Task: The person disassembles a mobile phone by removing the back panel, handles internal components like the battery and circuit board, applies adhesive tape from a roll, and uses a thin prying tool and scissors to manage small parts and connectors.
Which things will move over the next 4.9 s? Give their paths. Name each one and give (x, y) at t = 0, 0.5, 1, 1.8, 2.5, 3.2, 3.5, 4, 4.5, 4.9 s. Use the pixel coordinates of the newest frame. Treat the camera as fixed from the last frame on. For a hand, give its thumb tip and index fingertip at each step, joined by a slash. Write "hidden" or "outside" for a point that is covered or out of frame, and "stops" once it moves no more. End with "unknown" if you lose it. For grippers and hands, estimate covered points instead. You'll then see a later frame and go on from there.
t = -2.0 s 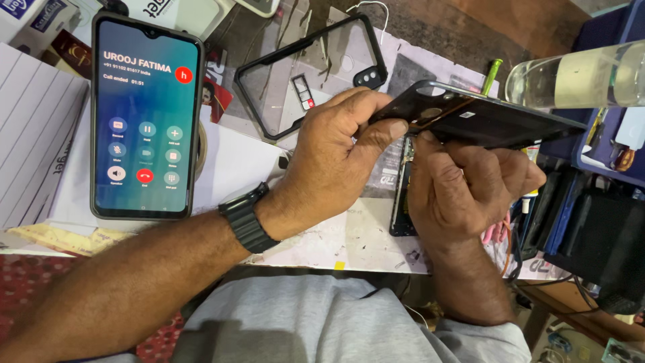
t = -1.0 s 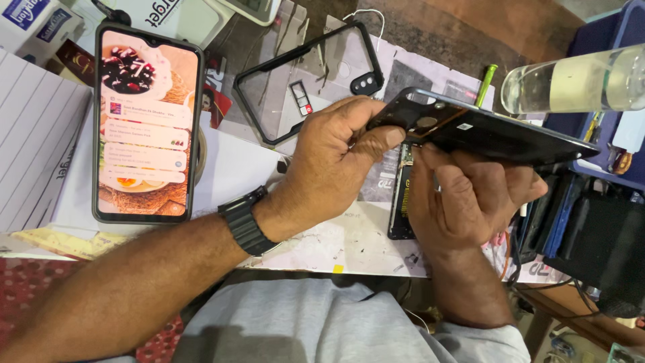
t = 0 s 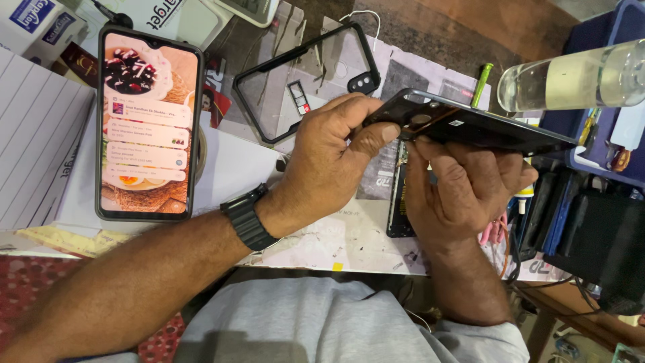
black phone back panel: (469, 122) (462, 123) (460, 115) (451, 116) (445, 115) (447, 112) (449, 111) (447, 115) stops
left hand: (399, 129)/(398, 117) (402, 129)/(394, 119) (391, 120)/(386, 123) (392, 122)/(390, 117) (386, 121)/(387, 116) (387, 117)/(382, 122) (388, 117)/(384, 121) (387, 120)/(380, 127) stops
right hand: (413, 140)/(418, 140) (411, 134)/(412, 157) (434, 161)/(453, 161) (490, 176)/(503, 159) (489, 172)/(512, 156) (465, 151)/(501, 144) (468, 150)/(528, 158) (468, 148)/(518, 148) (466, 150)/(504, 149) (454, 146)/(467, 145)

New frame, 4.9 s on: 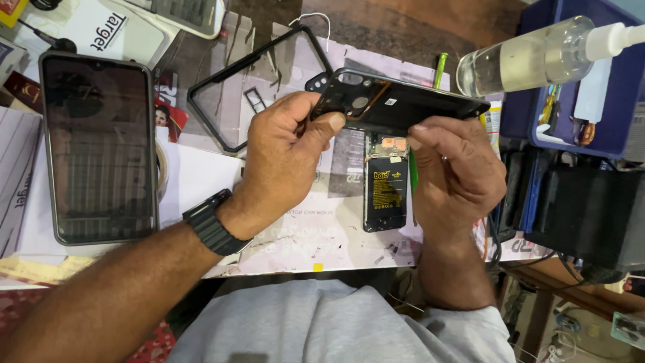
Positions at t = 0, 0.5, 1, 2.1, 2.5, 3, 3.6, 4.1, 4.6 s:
left hand: (340, 116)/(337, 126) (344, 114)/(339, 116) (344, 118)/(338, 112) (343, 119)/(335, 110) (343, 123)/(339, 115) (345, 125)/(346, 115) (346, 127)/(349, 119) (348, 123)/(347, 116) (349, 121)/(344, 113)
right hand: (409, 133)/(419, 130) (396, 132)/(398, 129) (377, 138)/(378, 133) (375, 134)/(380, 132) (376, 135)/(378, 133) (375, 133)/(376, 133) (372, 130)/(375, 128) (375, 126)/(378, 126) (376, 129)/(372, 121)

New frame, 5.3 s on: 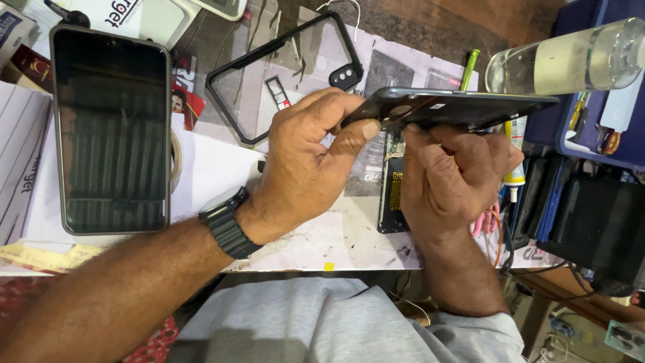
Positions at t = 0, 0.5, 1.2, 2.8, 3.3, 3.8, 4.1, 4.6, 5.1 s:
black phone back panel: (448, 110) (449, 112) (449, 113) (348, 118) hidden hidden hidden (261, 43) (280, 30)
left hand: (380, 124)/(369, 115) (380, 126)/(371, 114) (381, 125)/(371, 113) (309, 84)/(336, 108) unknown
right hand: (407, 130)/(409, 144) (405, 133)/(414, 147) (405, 134)/(411, 146) (436, 129)/(446, 132) (467, 112)/(487, 101) (490, 117)/(494, 107) (392, 147)/(394, 141) (352, 110)/(340, 108) (334, 88)/(337, 94)

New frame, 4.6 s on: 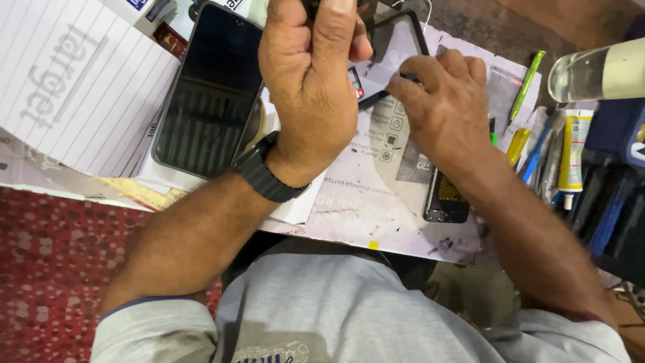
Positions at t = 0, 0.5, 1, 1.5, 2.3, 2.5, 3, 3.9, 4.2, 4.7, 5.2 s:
black phone back panel: (348, 8) outside (448, 6) (498, 64) (513, 79) (501, 88) (482, 97) (517, 168) (544, 134) (592, 26) outside
left hand: outside/(352, 14) (349, 1)/(361, 10) (377, 24)/(383, 38) (415, 82)/(423, 68) (409, 85)/(421, 42) (411, 97)/(423, 59) (441, 123)/(420, 135) (425, 176)/(457, 137) (431, 127)/(442, 97) (471, 34)/outside outside
right hand: (405, 91)/(395, 87) (391, 70)/(393, 75) (394, 88)/(398, 81) (488, 143)/(507, 132) (548, 114)/(558, 119) (540, 118)/(547, 133) (535, 139)/(536, 159) (568, 164)/(565, 185) (638, 180)/(620, 185) (504, 79)/(516, 81) (527, 71)/(536, 69)

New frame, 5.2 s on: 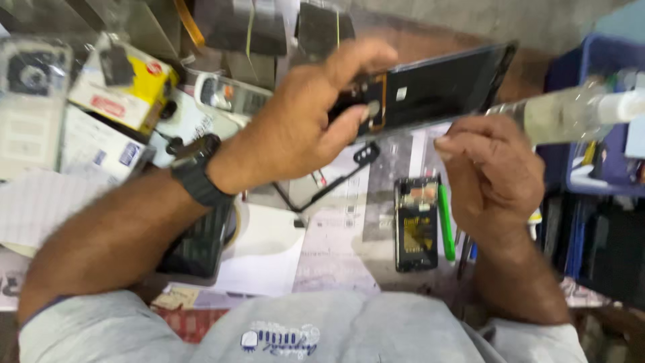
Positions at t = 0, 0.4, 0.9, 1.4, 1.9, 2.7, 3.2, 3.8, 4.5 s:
black phone back panel: (423, 93) (460, 137) (457, 155) (444, 161) (444, 142) (425, 135) (441, 134) (423, 139) (403, 154)
tiny phone side button: hidden hidden (427, 196) (408, 184) (423, 176) hidden hidden (398, 175) (388, 176)
left hand: (361, 108)/(387, 52) (360, 157)/(399, 158) (382, 192)/(407, 172) (369, 176)/(383, 168) (367, 156)/(385, 147) (367, 159)/(381, 138) (365, 155)/(379, 143) (363, 167)/(371, 157) (380, 180)/(374, 171)
right hand: (445, 143)/(447, 142) (458, 173)/(461, 177) (429, 189)/(461, 188) (412, 186)/(459, 204) (436, 181)/(489, 178) (533, 155)/(546, 145) (399, 167)/(432, 207) (411, 180)/(453, 183) (400, 176)/(419, 178)

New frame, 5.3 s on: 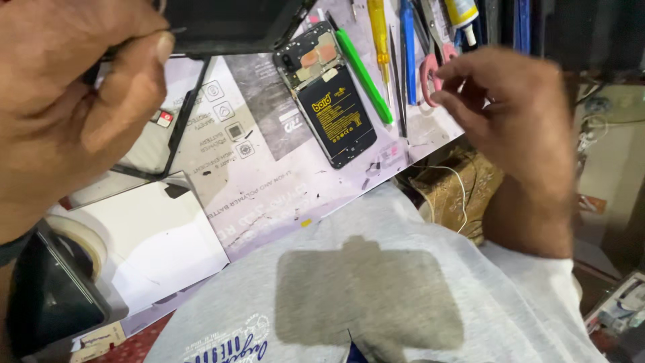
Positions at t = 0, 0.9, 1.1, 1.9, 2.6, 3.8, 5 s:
black phone back panel: (222, 22) outside outside outside (195, 25) (187, 25) (192, 11)
metal tweezers: (397, 83) (397, 124) (314, 44) (314, 24) outside outside (342, 50)
tiny phone side button: (176, 30) hidden hidden hidden (170, 58) (175, 57) hidden
left hand: (153, 48)/(165, 47) (112, 15)/(98, 14) outside outside (165, 64)/(152, 55) (173, 60)/(160, 49) (129, 58)/(98, 50)
right hand: (435, 84)/(440, 74) (428, 140)/(409, 121) (326, 87)/(310, 59) outside (317, 2)/outside outside (320, 58)/(335, 9)

